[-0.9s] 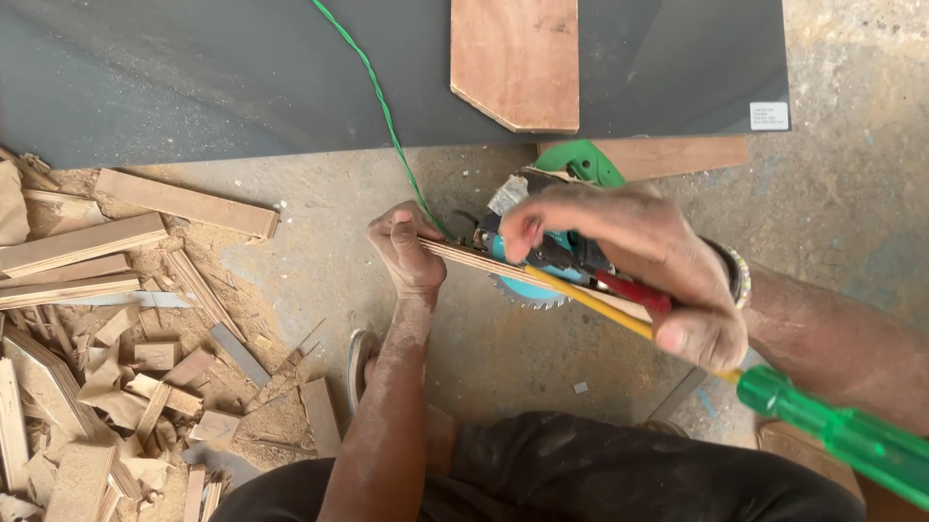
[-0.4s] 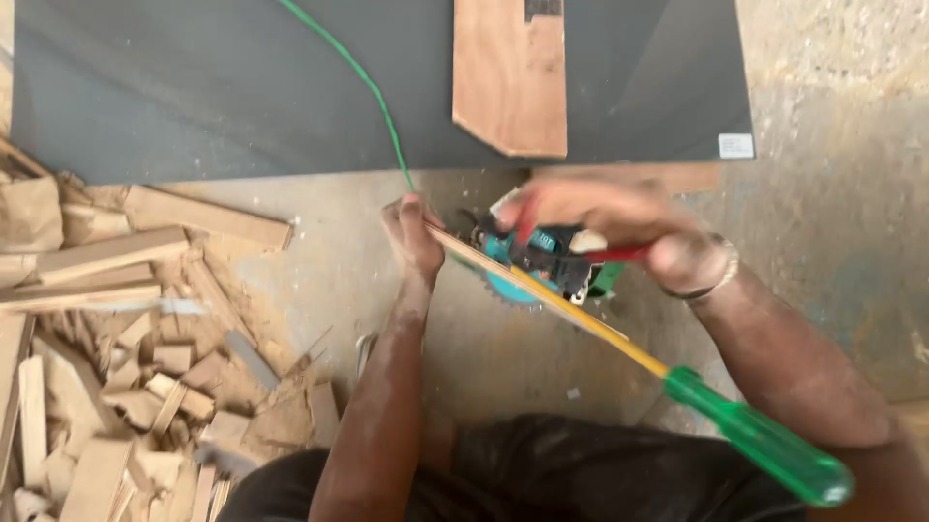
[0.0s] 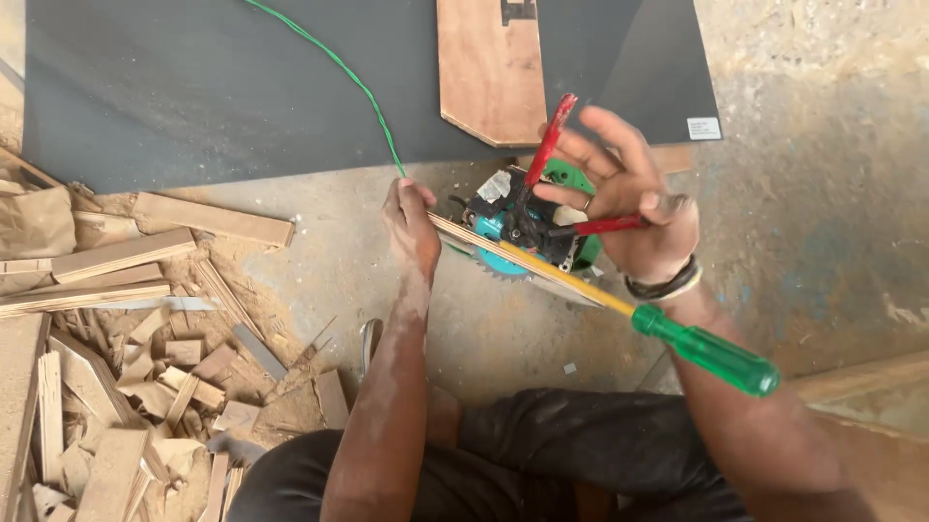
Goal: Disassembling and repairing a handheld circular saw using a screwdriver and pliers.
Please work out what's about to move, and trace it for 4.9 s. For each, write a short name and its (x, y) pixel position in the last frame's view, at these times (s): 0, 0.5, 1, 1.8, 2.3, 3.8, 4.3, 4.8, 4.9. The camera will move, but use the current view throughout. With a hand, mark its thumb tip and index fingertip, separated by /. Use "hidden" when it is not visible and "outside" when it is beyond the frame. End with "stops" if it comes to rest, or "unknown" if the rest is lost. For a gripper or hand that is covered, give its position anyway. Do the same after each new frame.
red-handled pliers: (544, 218) (520, 213) (551, 212) (580, 225) (595, 200) (560, 180) (551, 173) (554, 195) (550, 193)
green-handled screwdriver with yellow shaft: (642, 316) (650, 301) (640, 319) (674, 401) (687, 275) (693, 264) (684, 259) (689, 269) (689, 267)
green circular saw with plywood base: (523, 229) (527, 219) (527, 219) (539, 239) (530, 195) (529, 197) (520, 200) (521, 210) (522, 207)
left hand: (405, 179)/(428, 204) (443, 155)/(439, 153) (554, 172)/(561, 137) (388, 200)/(441, 231) (377, 186)/(424, 215) (389, 188)/(436, 219) (380, 191)/(425, 220) stops
right hand: (643, 210)/(579, 116) (616, 236)/(555, 143) (619, 186)/(604, 81) (680, 152)/(653, 123) (679, 163)/(659, 143) (613, 190)/(587, 81) (618, 194)/(563, 101) (610, 209)/(549, 120) (614, 198)/(551, 109)

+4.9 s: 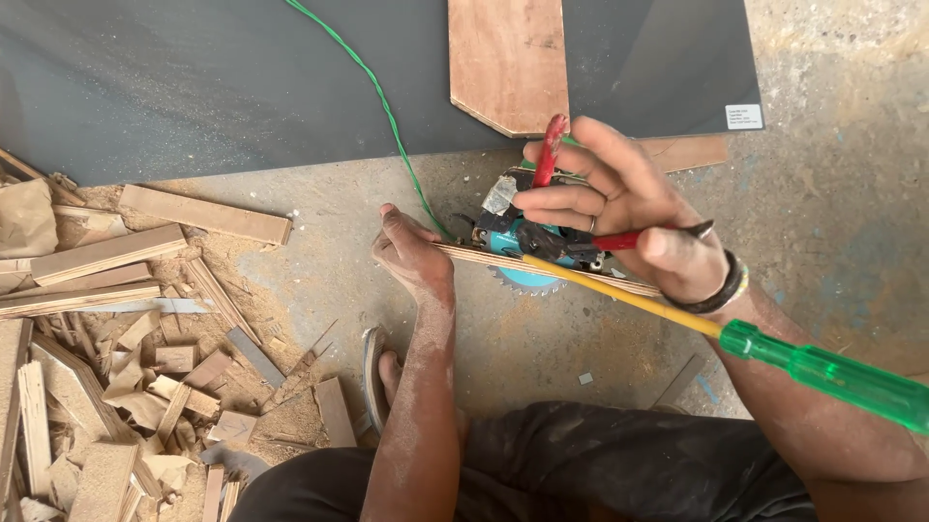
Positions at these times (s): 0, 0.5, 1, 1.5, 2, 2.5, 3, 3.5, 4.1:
red-handled pliers: (566, 236) (549, 242) (571, 268) (529, 276) (549, 248) (550, 260) (551, 276) (553, 262) (549, 265)
green-handled screwdriver with yellow shaft: (729, 335) (721, 336) (716, 350) (696, 384) (693, 363) (686, 386) (680, 394) (685, 379) (696, 379)
green circular saw with plywood base: (534, 232) (529, 235) (538, 227) (539, 252) (527, 242) stops
left hand: (380, 209)/(429, 239) (389, 214)/(431, 245) (395, 234)/(426, 256) (388, 238)/(421, 262) (397, 222)/(430, 250) (398, 224)/(432, 249) (397, 225)/(431, 248) (400, 225)/(434, 247) (382, 235)/(425, 250)
right hand: (642, 250)/(570, 138) (613, 272)/(527, 176) (593, 296)/(498, 253) (594, 292)/(483, 267) (625, 257)/(605, 139) (607, 314)/(658, 142) (623, 378)/(593, 165) (596, 317)/(580, 172) (615, 297)/(527, 212)

